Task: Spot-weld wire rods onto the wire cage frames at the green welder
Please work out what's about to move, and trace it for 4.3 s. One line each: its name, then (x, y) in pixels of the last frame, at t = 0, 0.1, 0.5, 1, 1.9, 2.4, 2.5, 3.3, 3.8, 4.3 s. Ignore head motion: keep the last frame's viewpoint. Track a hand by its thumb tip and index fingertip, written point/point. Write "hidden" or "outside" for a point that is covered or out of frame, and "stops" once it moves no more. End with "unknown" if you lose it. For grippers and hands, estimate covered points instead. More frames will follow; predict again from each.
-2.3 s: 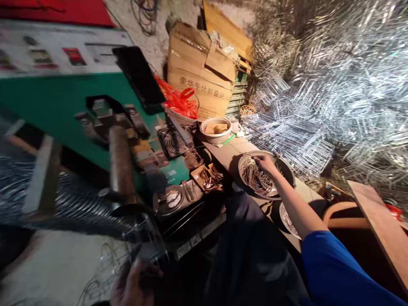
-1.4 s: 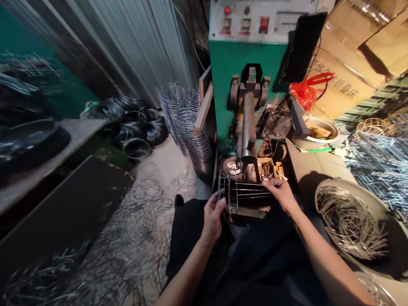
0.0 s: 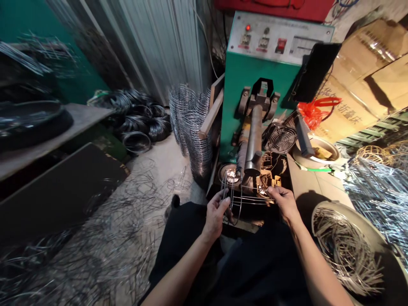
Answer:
wire cage frame: (235, 199) (234, 199) (235, 196) (223, 225) (226, 211) (226, 206) (227, 203) (233, 197) stops
left hand: (230, 198)/(228, 190) (230, 197)/(228, 190) (230, 195)/(228, 188) (193, 242)/(210, 218) (206, 199)/(214, 205) (214, 196)/(220, 199) (219, 196)/(222, 194) (226, 192)/(226, 186) (229, 190)/(229, 184) (228, 191)/(229, 187)
right hand: (269, 188)/(280, 199) (268, 187)/(280, 199) (268, 186)/(280, 198) (269, 215)/(270, 224) (269, 210)/(268, 209) (270, 197)/(275, 207) (270, 195)/(274, 204) (267, 190)/(274, 200) (268, 187)/(278, 198) (274, 191)/(276, 199)

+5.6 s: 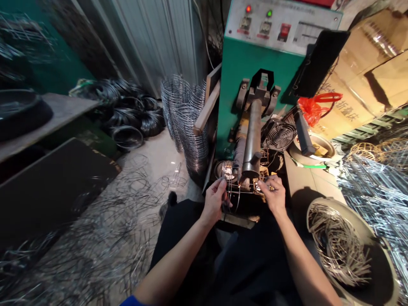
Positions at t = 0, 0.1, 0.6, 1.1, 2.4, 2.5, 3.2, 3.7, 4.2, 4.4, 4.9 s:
wire cage frame: (234, 192) (235, 195) (246, 284) (237, 278) (244, 254) (244, 254) (244, 255) (245, 247) (234, 225) (234, 224) (224, 217)
slim metal tool: hidden hidden hidden hidden hidden hidden hidden (303, 220) (316, 233) (320, 238) (328, 247)
left hand: (227, 180)/(228, 178) (227, 181)/(229, 179) (218, 240)/(218, 234) (228, 217)/(230, 215) (226, 187)/(229, 189) (225, 187)/(229, 189) (227, 188)/(230, 189) (207, 260)/(227, 244) (233, 256)/(219, 237) (236, 255)/(222, 240) (228, 248)/(215, 238)
right hand: (259, 182)/(266, 192) (261, 184)/(267, 191) (248, 221)/(251, 229) (253, 223)/(247, 217) (252, 190)/(249, 190) (252, 190)/(249, 191) (253, 195)/(252, 197) (304, 229)/(293, 211) outside outside (320, 248)/(317, 244)

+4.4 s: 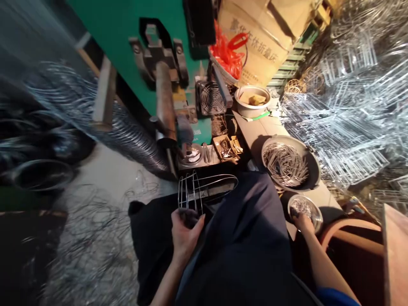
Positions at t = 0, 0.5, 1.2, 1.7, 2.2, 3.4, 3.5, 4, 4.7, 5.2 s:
wire cage frame: (194, 194) (180, 194) (166, 189) (165, 186) (160, 182) (157, 183) (176, 199) (192, 196) (177, 195) (171, 192)
slim metal tool: (253, 167) (266, 171) (203, 164) (198, 158) (194, 156) hidden hidden hidden hidden hidden
left hand: (203, 215)/(187, 212) (192, 215)/(177, 214) (182, 212)/(168, 213) (183, 205)/(169, 205) (179, 202)/(165, 201) (172, 203)/(153, 197) (167, 219)/(150, 204) (201, 241)/(188, 210) (188, 219)/(176, 219) (183, 214)/(170, 218)
right hand: (292, 217)/(293, 219) (260, 174)/(260, 173) (196, 176)/(189, 176) (193, 170)/(186, 172) (186, 168)/(182, 171) (206, 157)/(205, 157) (218, 166)/(218, 164) (206, 210)/(201, 208) (294, 213)/(299, 217) (285, 193)/(287, 191)

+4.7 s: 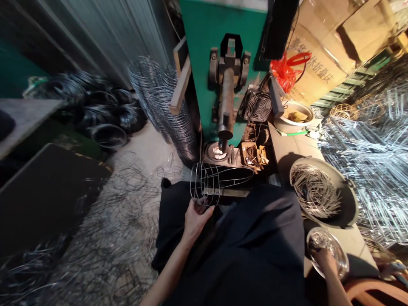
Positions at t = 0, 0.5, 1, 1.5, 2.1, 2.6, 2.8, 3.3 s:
wire cage frame: (208, 183) (205, 179) (206, 180) (205, 175) (204, 169) (202, 166) (201, 165) (202, 158)
slim metal tool: hidden hidden (245, 162) (243, 159) (240, 155) (239, 154) (239, 153) hidden
left hand: (213, 207)/(202, 203) (210, 201)/(199, 200) (208, 203)/(198, 201) (209, 197)/(200, 194) (208, 192)/(198, 190) (208, 189)/(198, 188) (207, 190)/(198, 190) (204, 180)/(195, 177)
right hand: (314, 247)/(320, 254) (313, 219)/(314, 219) (235, 172)/(230, 172) (234, 169)/(225, 163) (228, 162)/(222, 163) (226, 160)/(220, 160) (227, 161)/(224, 160) (232, 153)/(232, 156)

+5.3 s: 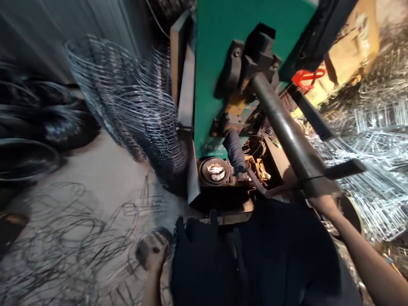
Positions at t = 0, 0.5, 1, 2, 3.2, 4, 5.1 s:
wire cage frame: hidden hidden (257, 252) (257, 255) (256, 208) (256, 204) hidden
bent wire rod: hidden hidden (378, 212) (287, 238) (273, 203) (274, 194) hidden
right hand: (303, 194)/(302, 196) (317, 218)/(316, 216) (395, 207)/(377, 210) (308, 228)/(319, 233) (290, 194)/(301, 199) (290, 184)/(301, 190) (331, 207)/(327, 206)

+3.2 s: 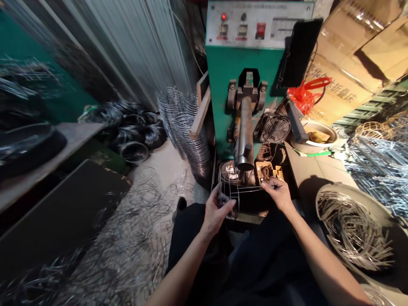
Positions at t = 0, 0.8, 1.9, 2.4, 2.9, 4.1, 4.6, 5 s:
wire cage frame: (229, 185) (233, 185) hidden (232, 191) (228, 204) (232, 195) (233, 188) (229, 242)
bent wire rod: hidden hidden hidden (374, 215) (257, 199) (255, 191) (256, 189) (267, 214)
left hand: (234, 201)/(223, 182) (237, 192)/(227, 176) unknown
right hand: (262, 183)/(276, 192) (263, 176)/(278, 185) (353, 226)/(349, 225) (395, 205)/(377, 207) (280, 192)/(284, 203) (269, 179)/(279, 189) (270, 176)/(279, 185) (274, 220)/(270, 217)

